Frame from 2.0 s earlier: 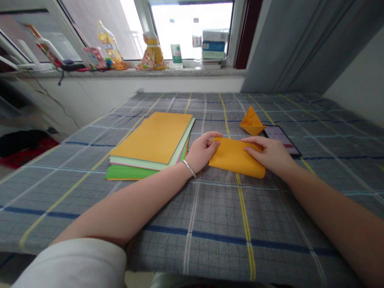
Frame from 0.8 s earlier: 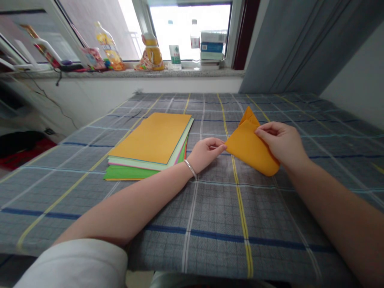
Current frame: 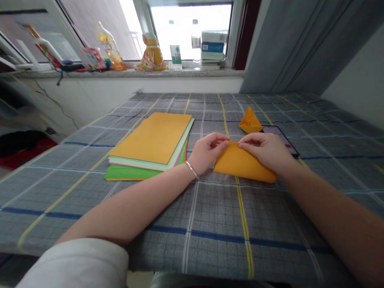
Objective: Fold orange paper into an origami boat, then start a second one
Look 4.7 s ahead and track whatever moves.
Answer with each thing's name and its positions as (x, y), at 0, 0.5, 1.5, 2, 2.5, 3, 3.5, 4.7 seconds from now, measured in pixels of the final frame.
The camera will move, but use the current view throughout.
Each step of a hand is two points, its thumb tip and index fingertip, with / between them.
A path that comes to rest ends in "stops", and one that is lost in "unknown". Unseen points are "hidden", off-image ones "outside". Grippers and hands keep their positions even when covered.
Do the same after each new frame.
folded orange paper sheet: (241, 162) (240, 163) (228, 154) (229, 156) (229, 156) (229, 157) (229, 157) (226, 155)
left hand: (227, 143)/(229, 141) (224, 143)/(229, 141) (207, 144)/(211, 144) (208, 146)/(211, 148) (215, 150)/(213, 152) (220, 155)/(220, 146) (225, 159)/(224, 147) (230, 167)/(225, 146)
right hand: (239, 145)/(237, 147) (238, 145)/(235, 145) (242, 146)/(238, 143) (241, 147)/(237, 145) (241, 147)/(237, 145) (241, 146)/(237, 144) (241, 146)/(237, 144) (228, 166)/(227, 164)

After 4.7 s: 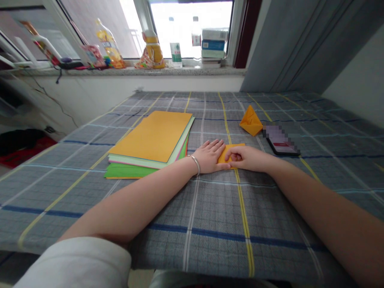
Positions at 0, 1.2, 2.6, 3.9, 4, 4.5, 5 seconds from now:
folded orange paper sheet: (227, 154) (229, 157) (226, 156) (229, 143) (228, 143) (229, 144) (230, 146)
left hand: (231, 166)/(226, 145) (227, 169)/(225, 148) (223, 172)/(221, 151) (221, 145)/(216, 147) (219, 144)/(215, 147) (218, 143)/(217, 145) (225, 153)/(224, 153)
right hand: (228, 165)/(227, 163) (238, 171)/(248, 165) (231, 169)/(227, 166) (249, 148)/(245, 148) (251, 147)/(247, 146) (243, 147)/(240, 148) (232, 155)/(231, 157)

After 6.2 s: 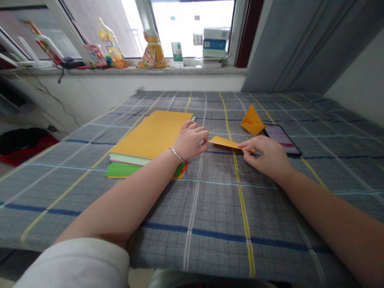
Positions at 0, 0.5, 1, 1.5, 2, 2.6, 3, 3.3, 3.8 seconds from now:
folded orange paper sheet: (229, 143) (229, 146) (230, 148) (233, 151) (235, 148) (236, 139) (236, 157) (236, 158) (230, 147)
left hand: (204, 142)/(204, 143) (210, 136)/(208, 134) (217, 143)/(216, 140) (216, 143)/(214, 141) (216, 144)/(214, 137) (213, 139)/(216, 139) (219, 162)/(223, 157) (218, 157)/(219, 158) (216, 150)/(217, 133)
right hand: (246, 151)/(247, 155) (237, 161)/(238, 161) (232, 163)/(226, 159) (232, 157)/(236, 142) (244, 145)/(243, 139) (253, 141)/(252, 142) (243, 158)/(235, 152) (239, 164)/(234, 148) (238, 171)/(230, 168)

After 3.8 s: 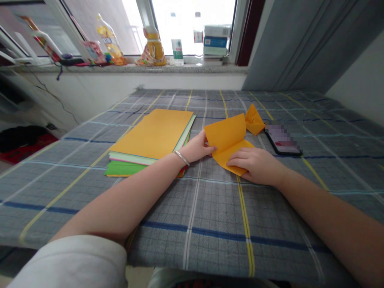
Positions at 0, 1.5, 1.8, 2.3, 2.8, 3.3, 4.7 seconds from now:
folded orange paper sheet: (230, 146) (238, 142) (240, 145) (232, 141) (229, 142) stops
left hand: (216, 149)/(217, 132) (221, 156)/(217, 154) (221, 143)/(222, 143) (225, 150)/(228, 149) (231, 151)/(230, 154) (230, 151)/(229, 155) (229, 154)/(229, 156)
right hand: (238, 170)/(230, 167) (242, 150)/(241, 145) (245, 148)/(243, 142) (246, 148)/(243, 141) (236, 153)/(235, 155) (237, 153)/(236, 155) (237, 155)/(236, 158)

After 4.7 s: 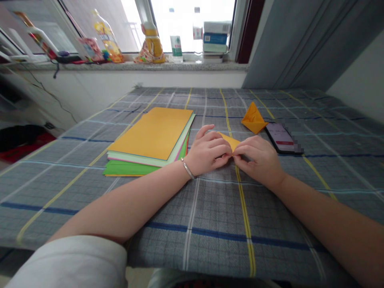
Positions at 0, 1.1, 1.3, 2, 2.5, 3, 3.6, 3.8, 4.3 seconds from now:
folded orange paper sheet: (230, 142) (229, 142) (229, 144) (223, 142) (221, 145) (221, 145) (225, 149) stops
left hand: (229, 153)/(229, 155) (230, 153)/(226, 156) (231, 154)/(227, 155) (228, 154)/(224, 156) (228, 161)/(226, 162) (229, 160)/(225, 161) (221, 149)/(222, 144) (220, 152)/(218, 140) (222, 157)/(219, 141)
right hand: (237, 154)/(236, 157) (236, 156)/(234, 159) (237, 156)/(235, 158) (235, 153)/(233, 155) (235, 160)/(234, 160) (234, 158)/(233, 159) (244, 157)/(238, 160) (246, 151)/(241, 152) (241, 162)/(232, 140)

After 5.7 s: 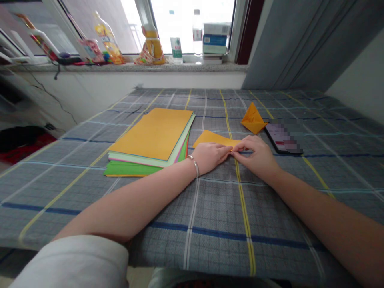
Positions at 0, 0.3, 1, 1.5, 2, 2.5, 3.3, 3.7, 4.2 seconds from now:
folded orange paper sheet: (218, 142) (218, 141) (219, 144) (222, 146) (225, 144) (232, 136) (229, 142) (229, 146) (227, 147)
left hand: (230, 154)/(230, 151) (230, 155)/(229, 154) (230, 161)/(230, 159) (224, 155)/(215, 138) (223, 155)/(215, 127) (224, 149)/(218, 118) (232, 171)/(231, 167) (228, 171)/(224, 171) (226, 172)/(226, 171)
right hand: (234, 151)/(235, 153) (235, 151)/(234, 153) (241, 152)/(239, 151) (235, 153)/(237, 136) (235, 146)/(234, 149) (247, 139)/(244, 136) (239, 147)/(244, 130) (243, 148)/(246, 128) (240, 158)/(228, 156)

